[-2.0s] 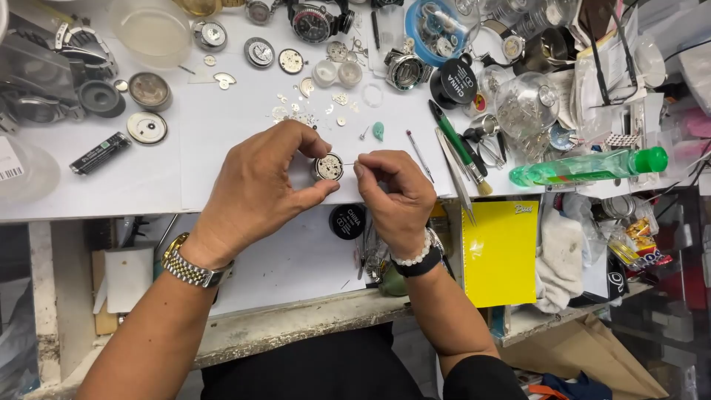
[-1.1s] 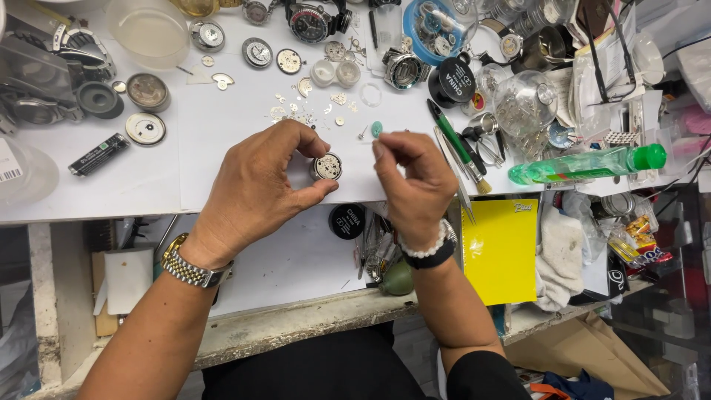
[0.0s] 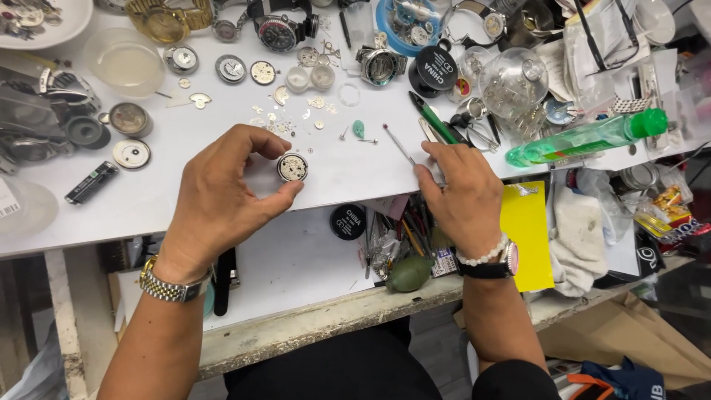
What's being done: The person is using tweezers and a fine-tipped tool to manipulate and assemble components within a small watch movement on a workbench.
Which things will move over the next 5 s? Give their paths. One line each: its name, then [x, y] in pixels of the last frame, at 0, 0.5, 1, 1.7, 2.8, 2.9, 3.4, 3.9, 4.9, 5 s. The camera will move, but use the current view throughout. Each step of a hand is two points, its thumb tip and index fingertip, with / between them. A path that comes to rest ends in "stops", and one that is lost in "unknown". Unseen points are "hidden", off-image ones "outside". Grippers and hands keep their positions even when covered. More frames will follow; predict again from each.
steel tweezers: [430, 134] [454, 148] [449, 164] [332, 147] [294, 149] [298, 154] [276, 158] [272, 158] [372, 211] [371, 211]
left hand: [296, 183]/[275, 150] [300, 186]/[279, 150] [299, 186]/[276, 146] [298, 190]/[268, 154] [208, 136]/[193, 119] [194, 132]/[185, 119] [172, 131]/[174, 112] [175, 133]/[175, 116] [307, 192]/[278, 137] [305, 190]/[277, 137]
right hand: [423, 165]/[425, 147] [440, 171]/[449, 151] [436, 160]/[453, 155] [330, 163]/[333, 146] [310, 150]/[314, 131] [324, 154]/[325, 135] [302, 157]/[304, 138] [301, 155]/[300, 137] [364, 209]/[362, 202] [363, 210]/[361, 203]

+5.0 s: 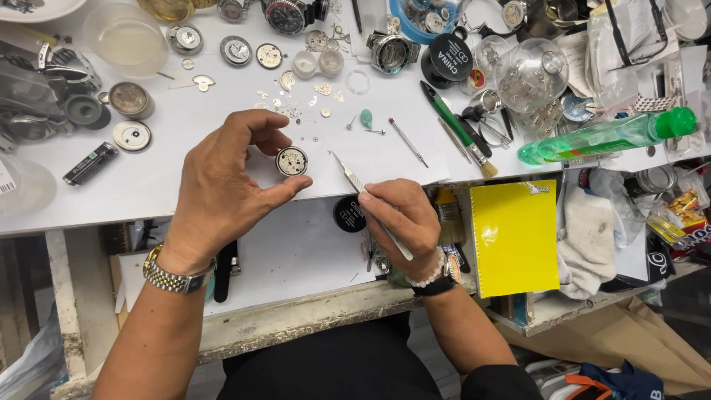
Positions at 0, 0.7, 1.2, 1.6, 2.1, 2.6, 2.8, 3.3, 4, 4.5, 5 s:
round watch movement in holder: [291, 162] [291, 161] [290, 162] [292, 164] [292, 166] [289, 168] [288, 167] [281, 173] outside stops
steel tweezers: [372, 206] [368, 205] [370, 194] [371, 192] [361, 212] [362, 211] [360, 209] [358, 210] [384, 165] [361, 163] [388, 188]
left hand: [306, 180]/[279, 124] [306, 183]/[281, 125] [305, 182]/[281, 125] [308, 183]/[280, 123] [311, 185]/[282, 121] [309, 185]/[282, 120] [309, 185]/[283, 120] [308, 188]/[278, 126] outside outside [278, 310]/[269, 278]
right hand: [366, 203]/[363, 196] [363, 201]/[360, 195] [357, 192]/[363, 181] [361, 192]/[363, 180] [349, 212]/[354, 198] [350, 210]/[355, 195] [346, 207]/[352, 194] [349, 208]/[352, 196] [404, 181]/[400, 162] [378, 177]/[371, 152] [381, 183]/[381, 162]

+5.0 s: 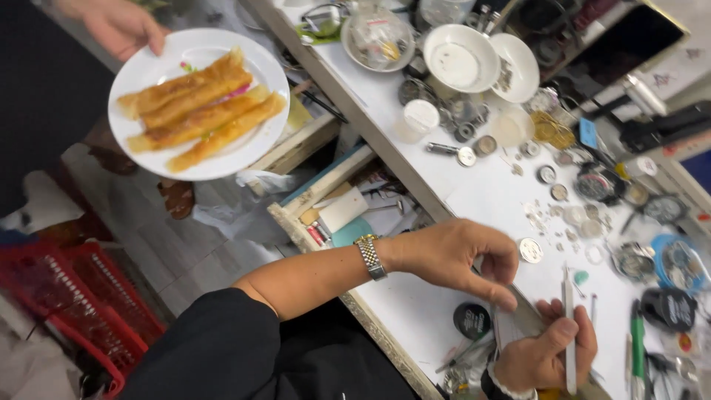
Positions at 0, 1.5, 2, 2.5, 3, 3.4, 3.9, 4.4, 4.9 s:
round watch movement in holder: [530, 251] [579, 255] [576, 254] [568, 253] [563, 254] [558, 255] [552, 256] stops
steel tweezers: [569, 331] [632, 317] [626, 313] [628, 309] [630, 312] [631, 312] [631, 311] [630, 312] [653, 340]
left hand: [507, 306]/[500, 288] [528, 281]/[562, 238] [527, 280]/[571, 233] [527, 282]/[572, 230] [528, 278]/[576, 234] [527, 279]/[572, 232] [528, 277]/[571, 233] [529, 277]/[571, 231] [539, 277]/[576, 232]
right hand: [574, 323]/[577, 312] [575, 320]/[576, 311] [572, 315]/[568, 307] [574, 313]/[570, 305] [572, 313]/[570, 306] [572, 315]/[571, 307] [572, 313]/[571, 304] [571, 314]/[571, 306] [595, 336]/[611, 328]

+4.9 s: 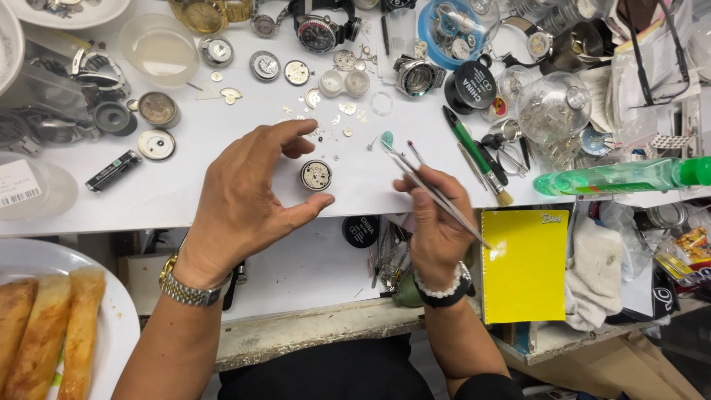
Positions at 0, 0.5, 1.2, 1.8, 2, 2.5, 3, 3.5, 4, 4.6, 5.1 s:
round watch movement in holder: [315, 176] [319, 176] [314, 183] [313, 183] stops
steel tweezers: [440, 199] [457, 158] [432, 134] stops
thin metal winding stem: [394, 155] [394, 155] [389, 159] [404, 152] [399, 139] [376, 84] [342, 71] [350, 98] [359, 126] [338, 181] [338, 180]
left hand: [332, 195]/[310, 127] [330, 194]/[310, 129] [327, 203]/[311, 132] [326, 201]/[311, 135] [326, 203]/[310, 135] [323, 207]/[311, 143] [321, 205]/[307, 149] [318, 205]/[303, 149] [323, 204]/[304, 146] stops
right hand: [419, 192]/[426, 169] [454, 164]/[461, 152] [396, 165]/[402, 156] [412, 158]/[412, 158] [405, 149]/[403, 143] [378, 95]/[378, 92] [349, 77]/[348, 77] [337, 72]/[336, 71] [364, 136]/[366, 127] [348, 183]/[350, 177] [346, 183]/[349, 176]

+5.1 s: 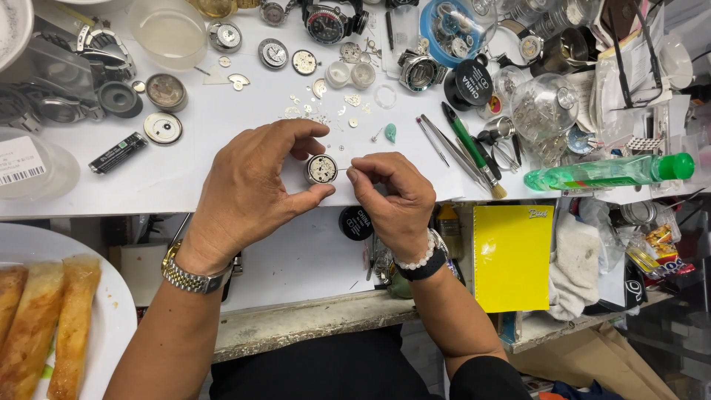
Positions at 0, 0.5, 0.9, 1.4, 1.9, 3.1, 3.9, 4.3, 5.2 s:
steel tweezers: [453, 152] [453, 152] [459, 149] [461, 141] [492, 184] [430, 187] [417, 206] [401, 203] [396, 205]
thin metal winding stem: [343, 169] [410, 155] [403, 159] stops
left hand: [333, 188]/[322, 132] [335, 190]/[327, 128] [329, 185]/[331, 129] [333, 186]/[330, 128] [325, 161]/[289, 96] [329, 187]/[316, 114] stops
right hand: [353, 170]/[357, 164] [416, 160]/[421, 159] [465, 170]/[471, 156] [467, 161]/[469, 143] [460, 166]/[485, 160] [407, 181]/[412, 170] [397, 201]/[403, 186] [384, 204]/[384, 189] [378, 204]/[379, 188]

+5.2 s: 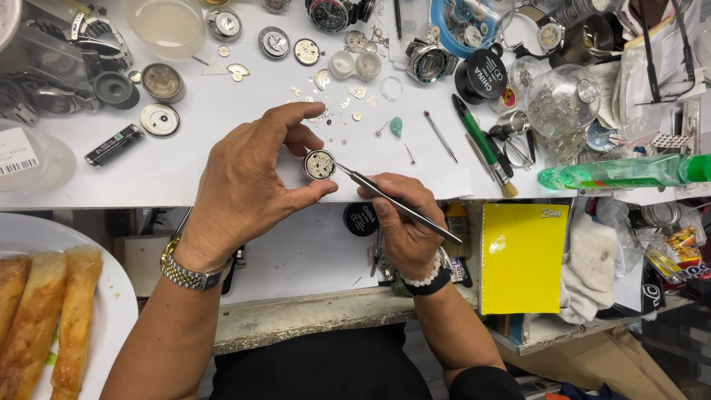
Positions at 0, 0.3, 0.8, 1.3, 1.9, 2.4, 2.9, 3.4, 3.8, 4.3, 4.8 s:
steel tweezers: [399, 203] [402, 205] [401, 205] [402, 206] [401, 204] [400, 205] [399, 206] [404, 206] [406, 196] [409, 195] [386, 216]
left hand: [335, 185]/[317, 109] [334, 186]/[317, 110] [334, 185]/[316, 109] [332, 186]/[317, 111] [333, 186]/[317, 111] [333, 185]/[318, 111] [333, 185]/[318, 111] [331, 186]/[318, 111] [321, 178]/[320, 111] [325, 185]/[317, 107] [335, 186]/[315, 107]
right hand: [380, 201]/[382, 185] [384, 202]/[385, 188] [382, 203]/[384, 189] [382, 204]/[383, 190] [382, 203]/[384, 189] [382, 204]/[384, 188] [382, 204]/[384, 190] [383, 200]/[388, 183] [384, 198]/[389, 179] [389, 195]/[393, 179] [373, 199]/[373, 198]

